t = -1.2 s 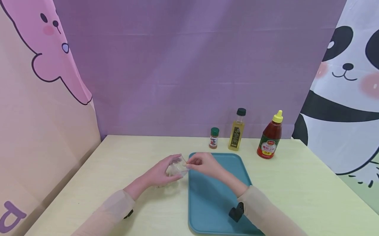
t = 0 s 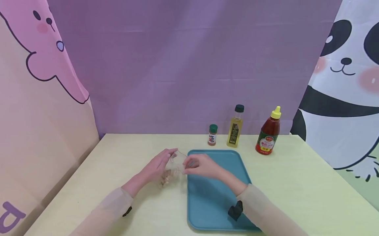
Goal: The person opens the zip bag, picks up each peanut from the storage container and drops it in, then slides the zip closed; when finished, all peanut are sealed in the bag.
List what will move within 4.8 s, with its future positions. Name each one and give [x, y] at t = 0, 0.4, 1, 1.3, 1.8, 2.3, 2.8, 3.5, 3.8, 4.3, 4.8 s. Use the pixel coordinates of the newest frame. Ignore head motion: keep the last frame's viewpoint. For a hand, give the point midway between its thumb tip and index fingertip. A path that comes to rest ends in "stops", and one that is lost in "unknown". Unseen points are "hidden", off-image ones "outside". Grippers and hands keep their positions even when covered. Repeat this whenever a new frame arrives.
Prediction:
clear plastic zip bag: [173, 168] [176, 162] [194, 157] [203, 157] [204, 161] [205, 163] [205, 161] [201, 160] [193, 158] [169, 171] hidden
left hand: [183, 151] [177, 147] [192, 142] [199, 144] [205, 146] [206, 147] [202, 146] [195, 145] [187, 144] [168, 152] unknown
right hand: [191, 167] [190, 149] [208, 140] [215, 141] [213, 145] [208, 148] [213, 146] [218, 146] [210, 145] [192, 154] unknown

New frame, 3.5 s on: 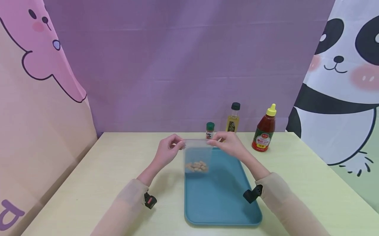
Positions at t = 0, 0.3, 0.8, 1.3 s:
clear plastic zip bag: [198, 157] [190, 155] [167, 168] hidden
left hand: [192, 142] [184, 141] [165, 149] unknown
right hand: [215, 143] [207, 142] [189, 151] unknown

